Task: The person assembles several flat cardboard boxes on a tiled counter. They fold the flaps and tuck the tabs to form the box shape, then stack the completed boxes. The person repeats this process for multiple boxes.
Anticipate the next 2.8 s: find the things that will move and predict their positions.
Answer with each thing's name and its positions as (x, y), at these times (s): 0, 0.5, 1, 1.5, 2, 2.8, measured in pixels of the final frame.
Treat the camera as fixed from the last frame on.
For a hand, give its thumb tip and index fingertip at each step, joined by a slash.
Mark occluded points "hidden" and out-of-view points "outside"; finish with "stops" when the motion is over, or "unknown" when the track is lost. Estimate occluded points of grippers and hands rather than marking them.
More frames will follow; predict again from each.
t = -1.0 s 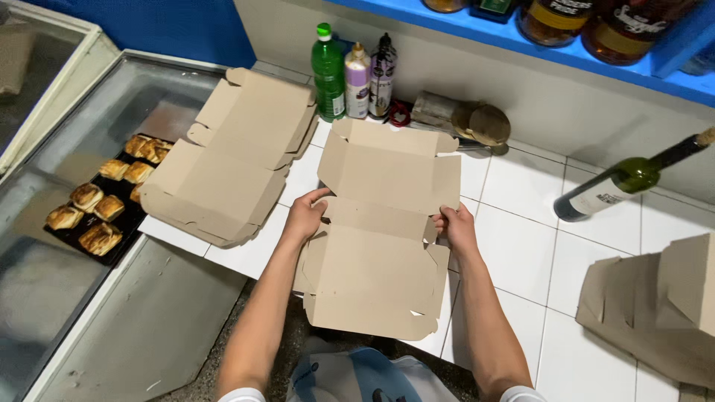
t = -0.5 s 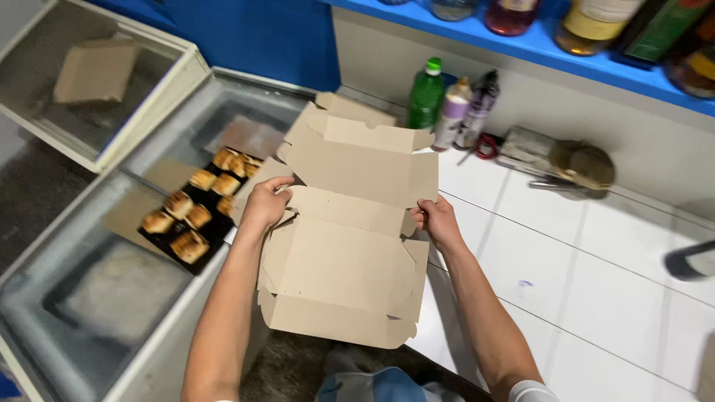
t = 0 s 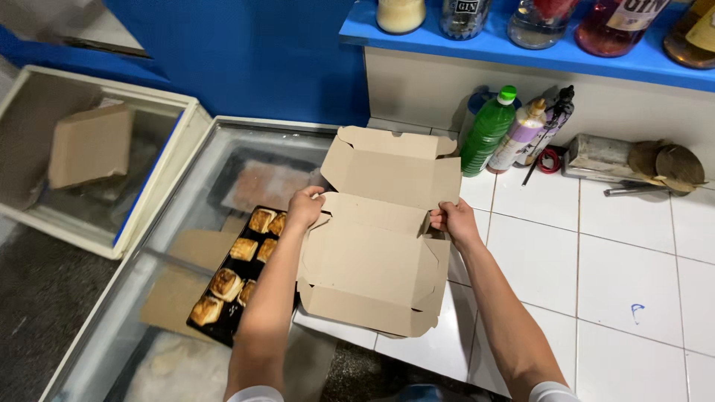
left hand: (324, 197)/(324, 190) (376, 215)/(367, 190) (378, 222)/(367, 196) (378, 222)/(368, 196) (464, 304)/(458, 287) outside
right hand: (440, 204)/(440, 200) (411, 223)/(418, 202) (402, 230)/(418, 210) (403, 230)/(418, 210) (527, 348)/(524, 348) outside

